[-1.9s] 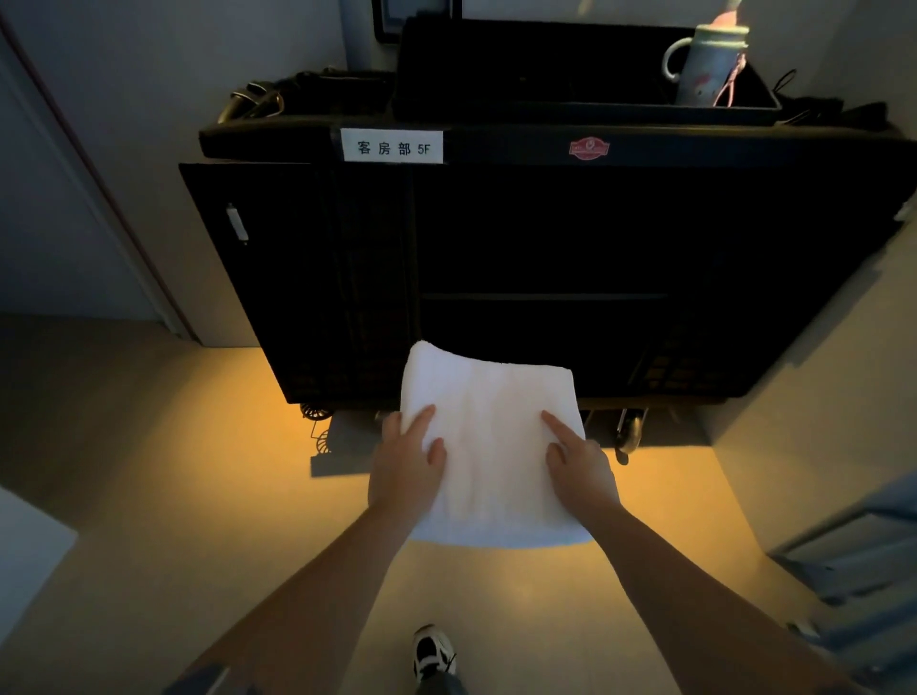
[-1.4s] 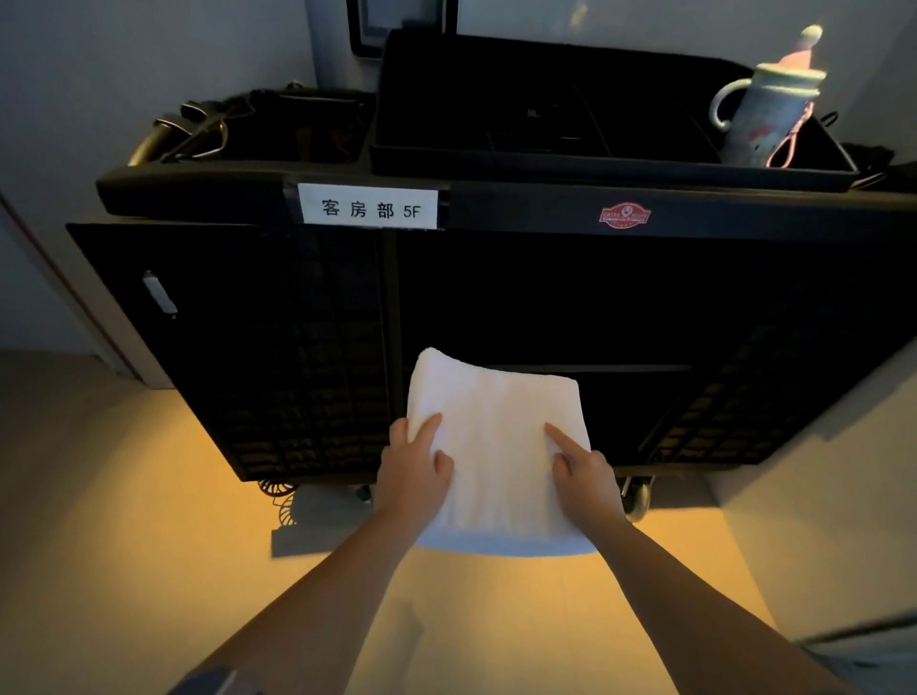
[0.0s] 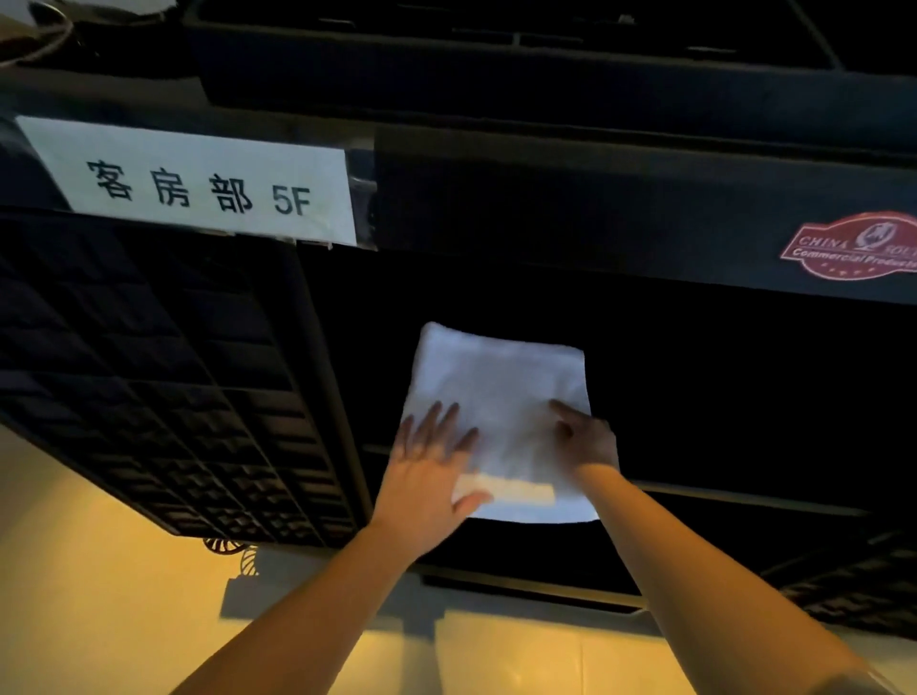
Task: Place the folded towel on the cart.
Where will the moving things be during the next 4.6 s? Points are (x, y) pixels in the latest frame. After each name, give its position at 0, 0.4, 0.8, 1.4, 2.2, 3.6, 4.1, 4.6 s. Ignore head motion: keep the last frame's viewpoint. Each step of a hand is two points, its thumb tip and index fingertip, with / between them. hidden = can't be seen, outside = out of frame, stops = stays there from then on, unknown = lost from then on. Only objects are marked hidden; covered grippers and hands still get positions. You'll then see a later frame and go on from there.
small folded white towel: (502, 426) (495, 409) (492, 392) (492, 381) stops
left hand: (489, 492)/(474, 428) (451, 485)/(468, 418) (458, 451)/(470, 392) (474, 398)/(463, 361) (482, 339)/(468, 308) (444, 471)/(425, 427) (196, 654)/(166, 573) outside
right hand: (564, 418)/(556, 397) (493, 457)/(519, 399) (496, 463)/(497, 403) (496, 400)/(505, 367) (490, 341)/(505, 315) (530, 466)/(543, 430) (337, 621)/(351, 537) outside

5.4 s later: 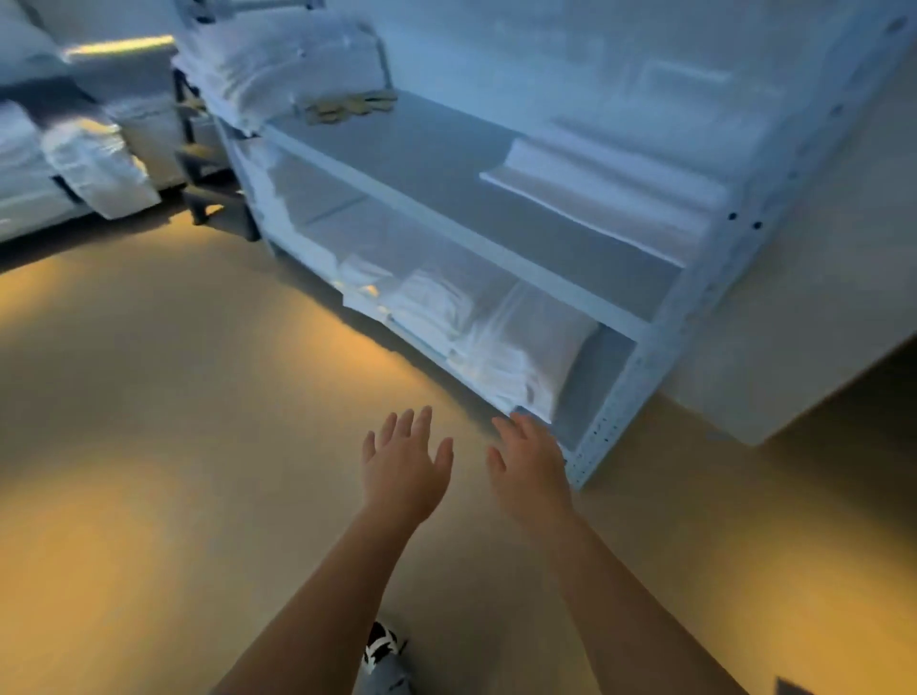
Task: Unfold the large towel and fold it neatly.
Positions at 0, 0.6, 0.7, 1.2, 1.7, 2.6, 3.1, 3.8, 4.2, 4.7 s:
large white towel: (609, 198) (609, 198) (609, 198) (609, 198) (609, 198) (572, 207) (529, 202) (448, 174) (426, 163) (412, 166)
left hand: (445, 432)/(423, 398) (359, 290)/(348, 271) (367, 275)/(357, 258) (444, 206)/(439, 194) (510, 197)/(511, 183) (505, 220)/(512, 208) (459, 212)/(468, 203) (385, 176)/(397, 170) (364, 171)/(375, 161) (349, 172)/(362, 173)
right hand: (491, 441)/(496, 411) (387, 303)/(397, 289) (391, 293)/(401, 277) (473, 229)/(483, 220) (570, 220)/(587, 207) (551, 242)/(575, 234) (495, 227)/(522, 222) (414, 190)/(439, 186) (415, 186)/(424, 176) (402, 212)/(406, 201)

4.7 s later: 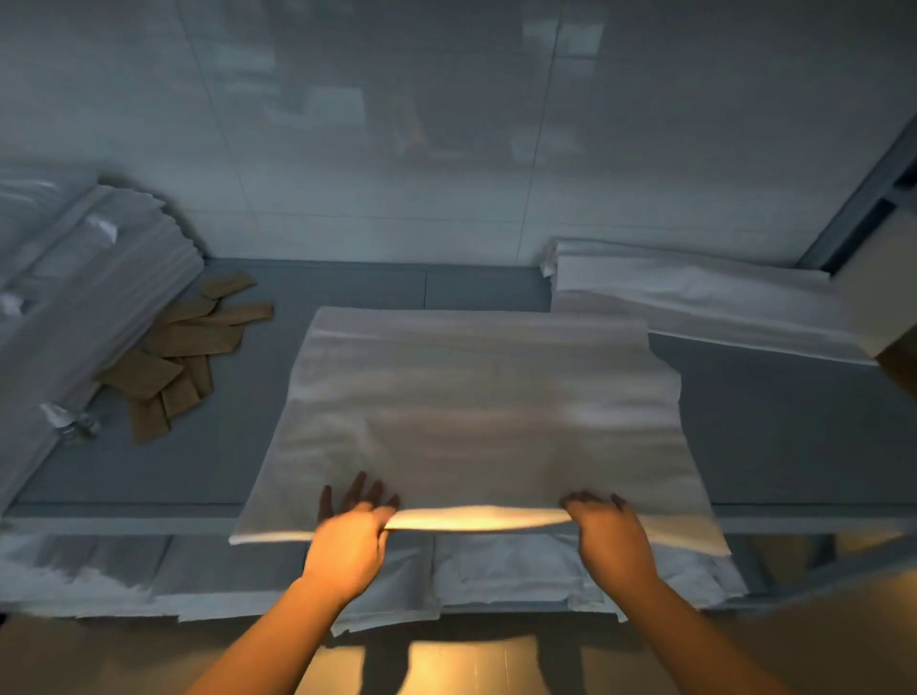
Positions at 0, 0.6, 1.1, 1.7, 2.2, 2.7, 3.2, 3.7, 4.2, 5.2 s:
large white towel: (480, 423) (479, 440) (473, 447) (475, 434) (477, 417) (468, 415) (467, 433) (466, 441) (466, 455) (454, 383)
left hand: (387, 520)/(401, 497) (462, 408)/(446, 367) (446, 408)/(433, 401) (426, 367)/(423, 321) (403, 316)/(406, 300) (426, 421)/(426, 399) (444, 404)/(435, 377) (431, 377)/(420, 333) (414, 391)/(412, 374) (364, 253)/(373, 236)
right hand: (602, 552)/(569, 516) (498, 395)/(505, 362) (497, 407)/(502, 398) (528, 372)/(525, 340) (557, 327)/(553, 310) (521, 438)/(518, 398) (482, 402)/(481, 378) (505, 384)/(504, 336) (512, 391)/(507, 371) (524, 251)/(512, 236)

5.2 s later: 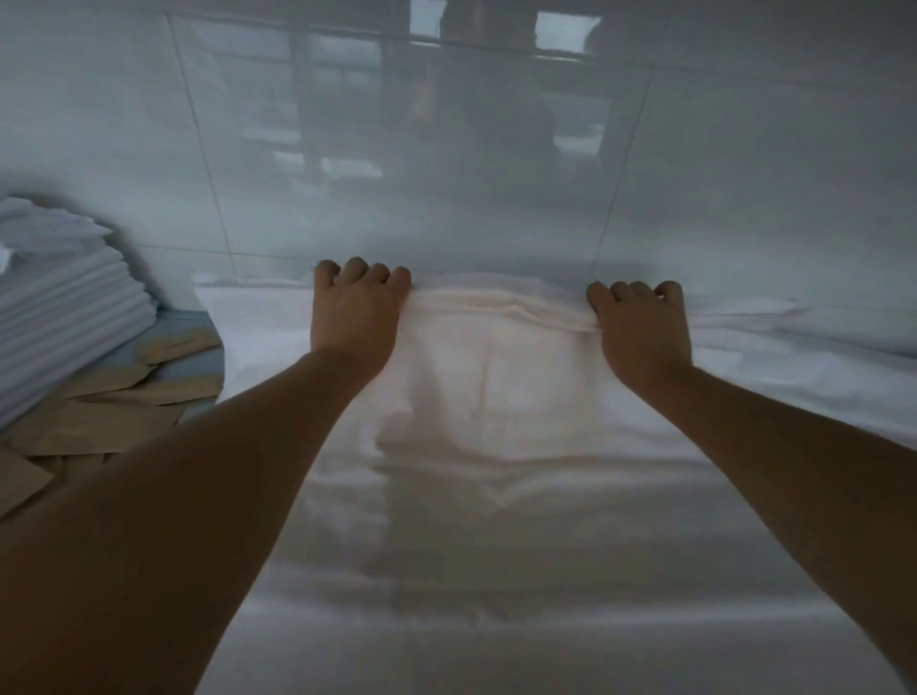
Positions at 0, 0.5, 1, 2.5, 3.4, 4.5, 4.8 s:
large white towel: (502, 516) (477, 535) (471, 600) (465, 547) stops
left hand: (378, 306)/(393, 281) (458, 472)/(438, 417) (449, 575)/(423, 489) (418, 416)/(400, 379) (452, 436)/(431, 393) (333, 409)/(312, 381) (433, 517)/(411, 452)
right hand: (627, 315)/(604, 291) (499, 460)/(498, 415) (489, 561)/(485, 500) (507, 477)/(502, 436) (506, 426)/(501, 394) (433, 424)/(440, 394) (439, 425)/(439, 399)

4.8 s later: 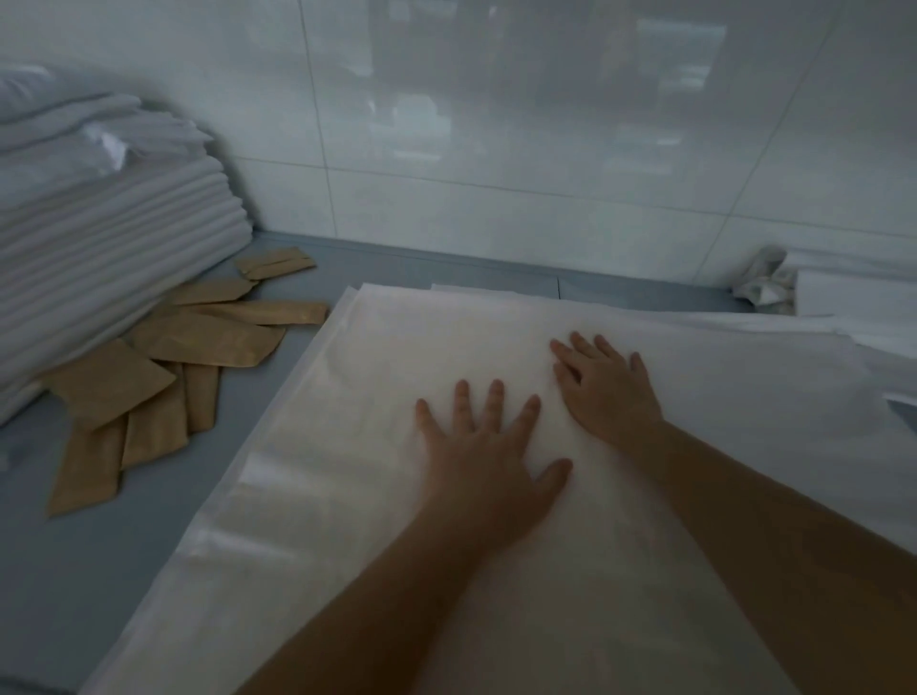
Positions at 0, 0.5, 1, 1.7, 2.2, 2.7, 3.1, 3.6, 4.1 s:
left hand: (563, 456)/(530, 387) (552, 447)/(535, 391) (544, 447)/(530, 390) (568, 519)/(554, 452) (588, 591)/(557, 502) (442, 542)/(400, 458) (446, 458)/(409, 398) (547, 514)/(521, 437) (551, 522)/(521, 439)
right hand: (555, 362)/(551, 335) (719, 454)/(720, 416) (867, 518)/(884, 474) (589, 516)/(591, 455) (589, 513)/(588, 454) (676, 580)/(689, 501) (641, 499)/(657, 440) (616, 418)/(626, 381) (758, 538)/(771, 480)

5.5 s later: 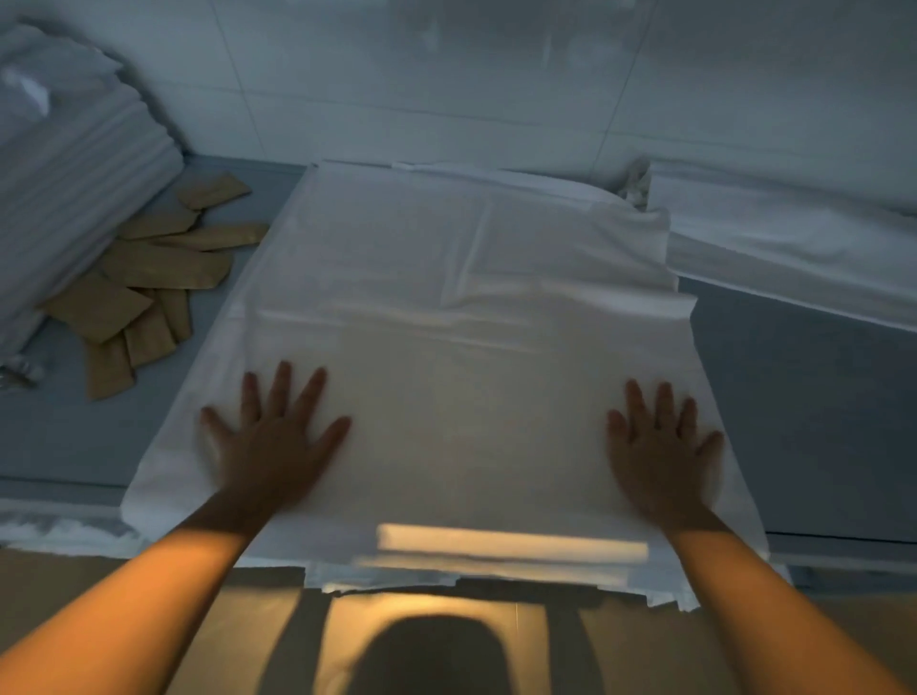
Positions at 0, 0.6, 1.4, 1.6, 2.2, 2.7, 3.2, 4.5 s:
large white towel: (466, 358) (466, 358) (462, 345) (465, 346) (465, 346) (465, 346) (465, 346) (467, 506)
left hand: (343, 416)/(318, 367) (377, 452)/(351, 398) (398, 345)/(370, 304) (391, 343)/(371, 309) (332, 380)/(305, 340) (311, 387)/(298, 347) (330, 449)/(303, 399) (218, 658)/(282, 593)
right hand: (614, 415)/(634, 380) (558, 440)/(574, 396) (446, 379)/(451, 339) (531, 385)/(544, 347) (577, 392)/(588, 357) (593, 405)/(610, 369) (601, 464)/(622, 421) (728, 692)/(667, 610)

